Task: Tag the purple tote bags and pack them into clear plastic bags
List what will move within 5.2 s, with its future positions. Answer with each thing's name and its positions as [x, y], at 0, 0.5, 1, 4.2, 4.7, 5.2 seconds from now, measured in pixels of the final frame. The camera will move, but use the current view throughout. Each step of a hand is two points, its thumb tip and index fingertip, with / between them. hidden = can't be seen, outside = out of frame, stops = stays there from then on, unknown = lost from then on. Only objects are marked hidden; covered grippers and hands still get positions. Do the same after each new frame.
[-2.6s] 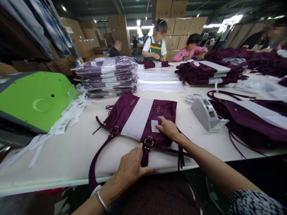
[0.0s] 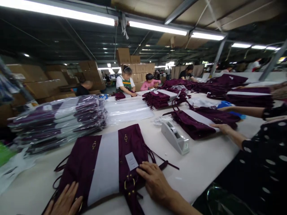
purple tote bag with white paper band: [106, 164] [106, 160] [108, 162] [111, 167] stops
white hang tag with string: hidden hidden hidden [191, 140] [188, 151] [166, 203]
right hand: [149, 183]/[136, 171] [147, 179]/[141, 166] [145, 180]/[142, 178] [189, 155]/[182, 143] [188, 153]/[184, 152] [168, 203]/outside

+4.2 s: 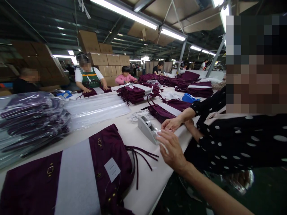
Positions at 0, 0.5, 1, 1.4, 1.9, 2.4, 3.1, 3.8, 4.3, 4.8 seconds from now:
white hang tag with string: [161, 133] [159, 142] [138, 204] outside outside outside outside outside hidden hidden
right hand: [160, 146]/[153, 137] [159, 145]/[155, 144] [139, 205]/outside [148, 211]/[138, 202] outside outside outside [142, 192]/[145, 189] [141, 213]/[146, 207] outside

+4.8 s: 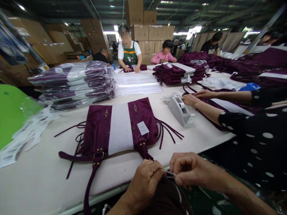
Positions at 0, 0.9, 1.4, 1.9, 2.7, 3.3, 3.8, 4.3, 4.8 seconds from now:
white hang tag with string: hidden hidden hidden hidden hidden hidden [142, 156] [145, 145] [139, 140]
left hand: [165, 170]/[165, 182] [136, 144]/[140, 138] [136, 142]/[139, 140] [137, 141]/[138, 139] [139, 141]/[141, 139] [141, 141]/[141, 144] [139, 133]/[137, 136] [135, 133]/[131, 136] [136, 130]/[134, 134]
right hand: [175, 183]/[177, 180] [154, 144]/[151, 145] [141, 141]/[138, 142] [142, 139]/[140, 140] [144, 141]/[141, 140] [146, 143]/[144, 141] [148, 144]/[144, 143] [148, 139]/[149, 141] [145, 137]/[149, 140]

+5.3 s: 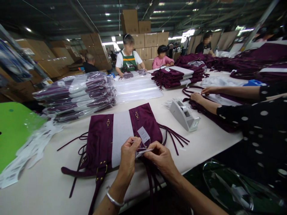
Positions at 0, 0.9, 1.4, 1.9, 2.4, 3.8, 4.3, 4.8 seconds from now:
purple tote bag with white paper band: [122, 133] [122, 133] [122, 133] [122, 133] [123, 137] [128, 142] stops
white hang tag with string: [143, 152] [145, 144] [144, 140] [138, 132] [139, 133] [147, 135] stops
left hand: [140, 139]/[138, 143] [145, 143]/[145, 143] [139, 136]/[138, 137] [131, 127]/[129, 123] [160, 188]/[162, 193] [167, 187]/[165, 177] [90, 158]/[95, 159] [106, 135]/[98, 124]
right hand: [145, 152]/[149, 151] [147, 149]/[149, 154] [148, 145]/[151, 141] [153, 142]/[153, 143] [144, 140]/[145, 132] [135, 142]/[136, 131] stops

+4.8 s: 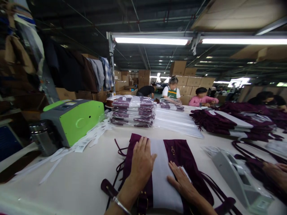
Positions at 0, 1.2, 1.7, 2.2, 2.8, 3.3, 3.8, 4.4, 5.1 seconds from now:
purple tote bag with white paper band: [162, 171] [157, 158] [157, 158] [158, 162] [158, 160] [158, 160] [159, 174] [157, 178] [159, 173]
left hand: [152, 153]/[149, 140] [141, 145]/[135, 139] [141, 146]/[136, 140] [139, 148]/[138, 143] [140, 147]/[138, 142] [141, 146]/[138, 141] [142, 145]/[136, 138] stops
right hand: [167, 177]/[168, 165] [173, 144]/[176, 141] [175, 146]/[178, 140] [188, 159]/[189, 161] [191, 156]/[193, 156] [189, 163]/[193, 169] [196, 175]/[197, 178] unknown

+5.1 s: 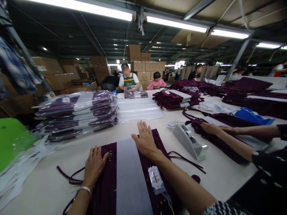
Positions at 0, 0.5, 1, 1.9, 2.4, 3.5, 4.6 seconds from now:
purple tote bag with white paper band: [131, 176] [132, 169] stops
left hand: [107, 153]/[99, 147] [106, 152]/[99, 146] [105, 175]/[96, 165] unknown
right hand: [135, 135]/[140, 124] [148, 137]/[152, 131] [151, 140]/[151, 134] [147, 133]/[144, 130] [143, 132]/[146, 128] stops

